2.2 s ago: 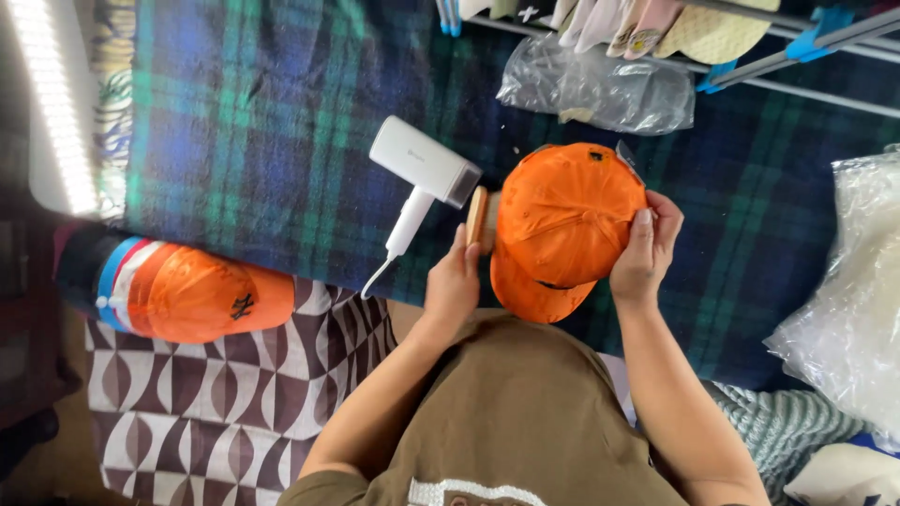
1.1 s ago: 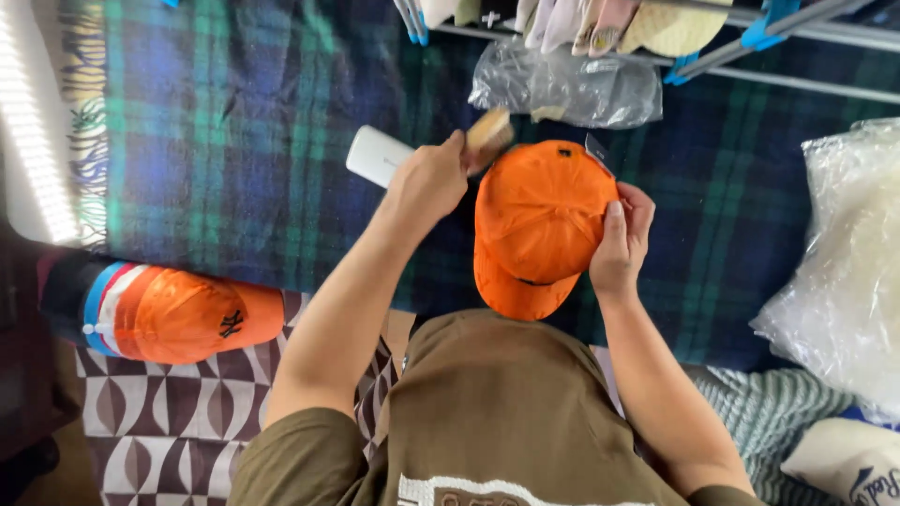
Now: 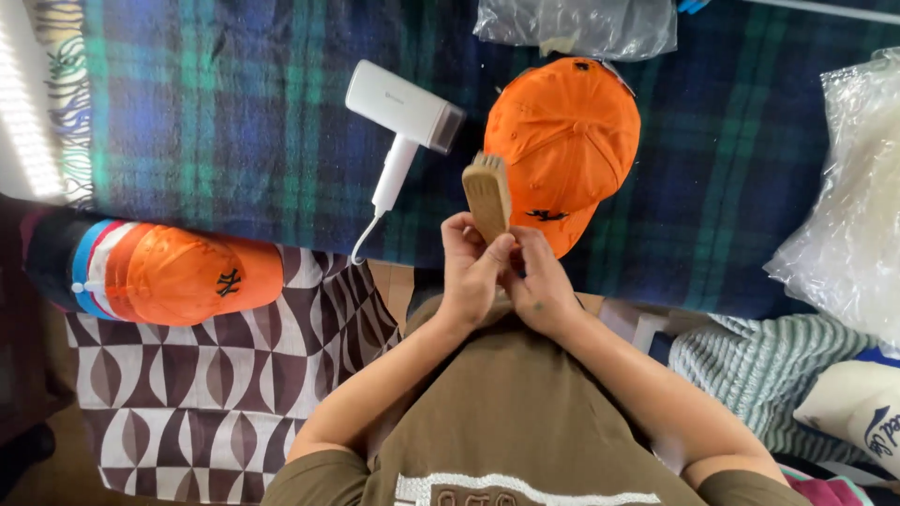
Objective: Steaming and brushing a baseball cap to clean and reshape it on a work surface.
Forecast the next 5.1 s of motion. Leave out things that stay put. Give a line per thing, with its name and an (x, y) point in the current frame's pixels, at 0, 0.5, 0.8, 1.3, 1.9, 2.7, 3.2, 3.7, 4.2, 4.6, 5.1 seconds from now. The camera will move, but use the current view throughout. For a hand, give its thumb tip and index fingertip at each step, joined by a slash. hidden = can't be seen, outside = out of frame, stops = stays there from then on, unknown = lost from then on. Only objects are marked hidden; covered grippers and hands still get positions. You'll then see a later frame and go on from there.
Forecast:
orange baseball cap: (561, 149) (559, 154) (559, 158) (565, 156) (554, 154) (556, 151) (557, 151) (553, 158) stops
wooden brush: (489, 208) (536, 180) (569, 158) (513, 222) (552, 249) (541, 253) (530, 239) (572, 195) (599, 233) (631, 155) (647, 181)
left hand: (502, 239)/(477, 220) (474, 213)/(481, 197) (485, 215)/(489, 201) (477, 214)/(482, 215) (479, 209)/(486, 208) (481, 208)/(488, 208) (479, 211)/(486, 211) (483, 208)/(490, 210) stops
right hand: (499, 262)/(508, 229) (549, 221)/(567, 189) (578, 207)/(604, 169) (534, 253)/(545, 247) (568, 270)/(584, 260) (558, 269)/(572, 259) (549, 266)/(566, 250) (582, 230)/(591, 227) (603, 244)/(626, 240) (634, 194)/(634, 200) (642, 212)/(612, 230)

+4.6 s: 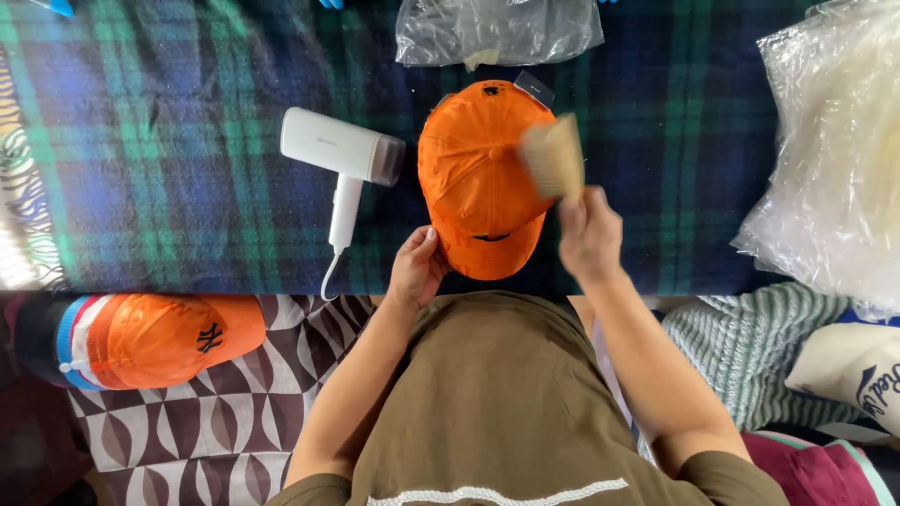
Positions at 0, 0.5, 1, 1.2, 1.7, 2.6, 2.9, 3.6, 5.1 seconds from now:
wooden brush: (558, 166) (583, 186) (571, 179) (545, 222) (574, 181) (579, 141) (590, 157) (577, 188) outside
left hand: (432, 230)/(441, 232) (435, 228)/(444, 229) (434, 229)/(441, 228) (434, 230)/(443, 231) (434, 230)/(441, 231) (433, 231)/(441, 232) (432, 230)/(441, 232) (432, 230)/(442, 230) (415, 225)/(421, 225)
right hand: (567, 205)/(569, 210) (582, 219)/(558, 239) (580, 194)/(565, 221) (552, 254)/(562, 254) (581, 216)/(567, 239) (594, 178)/(582, 179) (606, 196)/(593, 196) (584, 212)/(578, 220) (554, 24)/(569, 37)

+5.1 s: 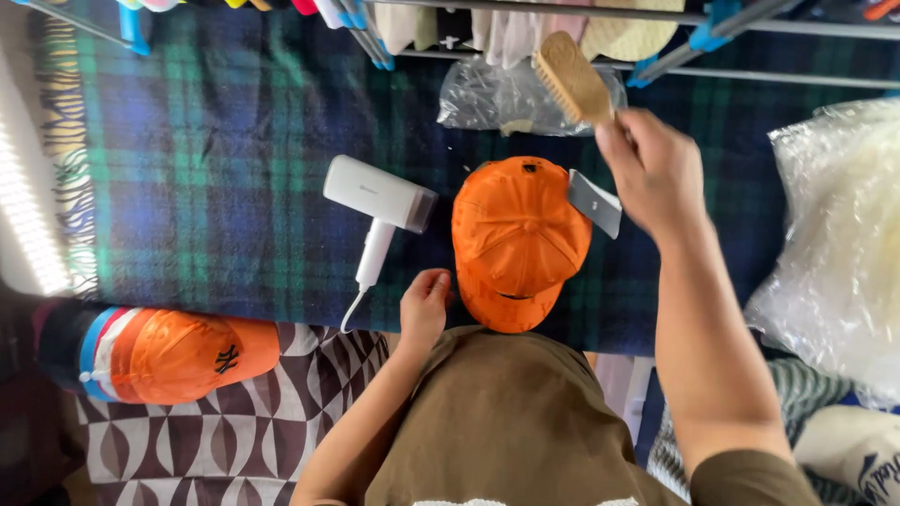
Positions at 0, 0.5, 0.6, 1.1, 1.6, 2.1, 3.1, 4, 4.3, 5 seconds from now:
wooden brush: (578, 87) (511, 192) (548, 230) (545, 179) (441, 173) (438, 215) (503, 194) (446, 250) (416, 272) (518, 259)
left hand: (444, 274)/(449, 274) (493, 232)/(483, 183) (523, 251)/(531, 207) (525, 187)/(531, 155) (430, 195)/(429, 174) (440, 229)/(434, 205) (486, 220)/(480, 178) (448, 273)/(427, 235) (433, 293)/(410, 271) (425, 290)/(423, 268)
right hand: (597, 126)/(608, 135) (529, 279)/(531, 271) (566, 262)/(573, 262) (578, 244)/(585, 253) (586, 230)/(583, 194) (589, 231)/(581, 193) (590, 224)/(580, 189) (581, 224)/(566, 190) (574, 291)/(576, 283) (526, 299)/(544, 276)

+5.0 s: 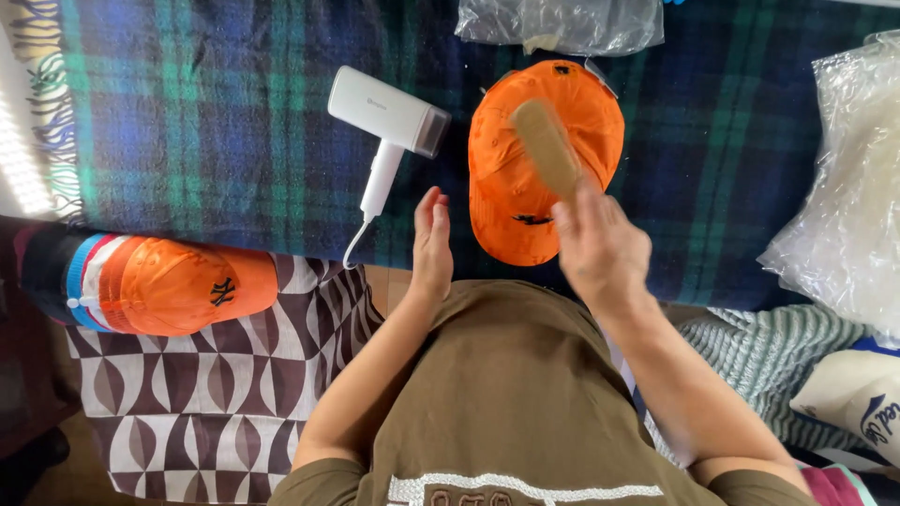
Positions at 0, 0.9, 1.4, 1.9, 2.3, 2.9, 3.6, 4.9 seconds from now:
orange baseball cap: (543, 159) (546, 160) (542, 160) (545, 162) (547, 159) (552, 157) (565, 93) (564, 223)
wooden brush: (551, 155) (590, 253) (620, 155) (676, 139) (656, 156) (656, 170) stops
left hand: (437, 208)/(435, 190) (471, 205)/(480, 202) (472, 204)/(481, 203) (473, 203)/(480, 205) (462, 185)/(468, 177) (474, 139)/(476, 135) (495, 63)/(488, 62) (511, 264)/(513, 234)
right hand: (554, 208)/(575, 185) (597, 276)/(618, 281) (607, 194)/(618, 202) (667, 184)/(679, 170) (646, 185)/(657, 172) (631, 156)/(615, 146) (643, 88)/(624, 73) (574, 153)/(552, 198)

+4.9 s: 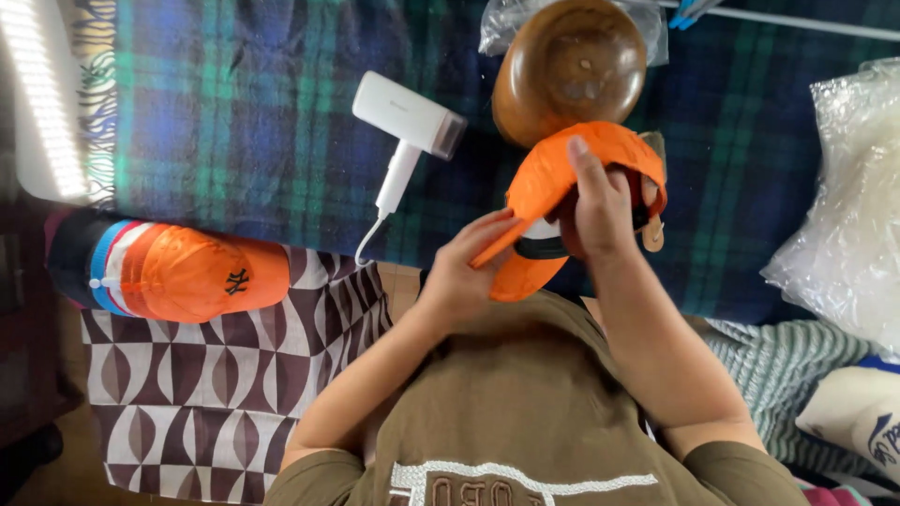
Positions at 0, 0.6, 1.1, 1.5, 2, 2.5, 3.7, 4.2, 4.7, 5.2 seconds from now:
orange baseball cap: (565, 204) (562, 219) (552, 223) (515, 217) (437, 234) (423, 229) (551, 255) (546, 242) (554, 239) (571, 245)
wooden brush: (652, 211) (652, 211) (652, 211) (652, 211) (652, 211) (652, 211) (660, 180) (597, 201) (574, 187) (520, 236)
white cardboard cap insert: (541, 228) (530, 216) (541, 214) (557, 202) (608, 220) (538, 166) (514, 135) stops
left hand: (515, 250)/(517, 221) (488, 225)/(490, 221) (482, 226)/(482, 223) (462, 221)/(464, 221) (361, 240)/(363, 235) (335, 254)/(339, 237) (488, 253)/(488, 229) (492, 253)/(457, 206) (496, 253)/(485, 199) (505, 272)/(499, 210)
right hand: (576, 141)/(556, 185) (523, 191)/(542, 158) (527, 182)/(540, 166) (570, 210)/(584, 208) (653, 198)/(648, 187) (615, 142)/(624, 142) (664, 226)/(680, 225) (606, 245)/(615, 234) (577, 221)/(595, 201) (541, 265)/(551, 255)

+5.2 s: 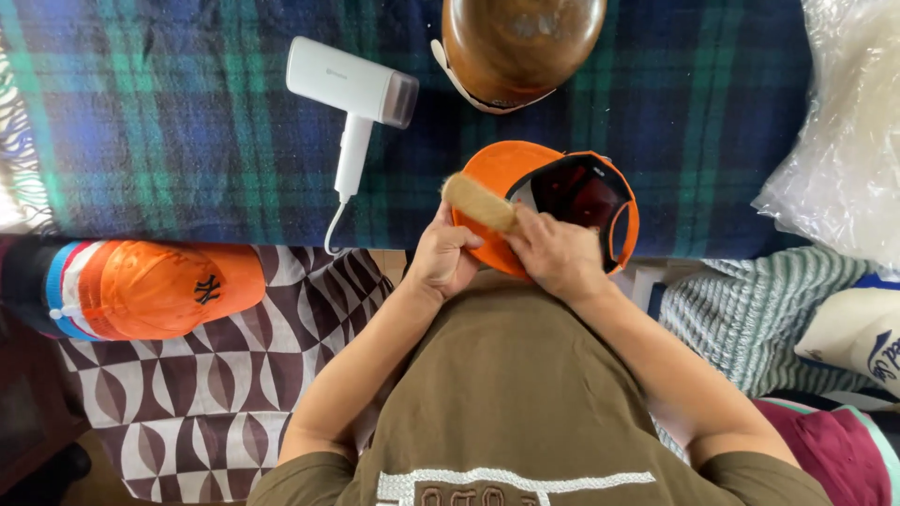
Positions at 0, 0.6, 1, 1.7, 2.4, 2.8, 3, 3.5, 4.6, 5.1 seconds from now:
orange baseball cap: (546, 208) (542, 219) (550, 212) (541, 201) (527, 192) (536, 204) (529, 192) (528, 198) (533, 175) (517, 174)
wooden brush: (487, 208) (533, 167) (498, 206) (569, 161) (483, 257) (497, 197) (484, 254) (491, 222) (581, 211) (518, 196)
left hand: (480, 247)/(465, 180) (477, 250)/(463, 185) (481, 251)/(470, 185) (466, 192)/(467, 167) (448, 171)/(458, 155) (453, 175)/(463, 156) (446, 172)/(455, 154) (441, 180)/(448, 161) (441, 210)/(446, 197) (440, 212)/(441, 202)
right hand: (517, 234)/(525, 222) (540, 205)/(563, 202) (522, 240)/(530, 236) (572, 201)/(595, 188) (516, 267)/(513, 246) (526, 232)/(528, 205) (515, 274)/(507, 245) (515, 245)/(518, 227) (608, 249)/(594, 229) (534, 234)/(544, 218)

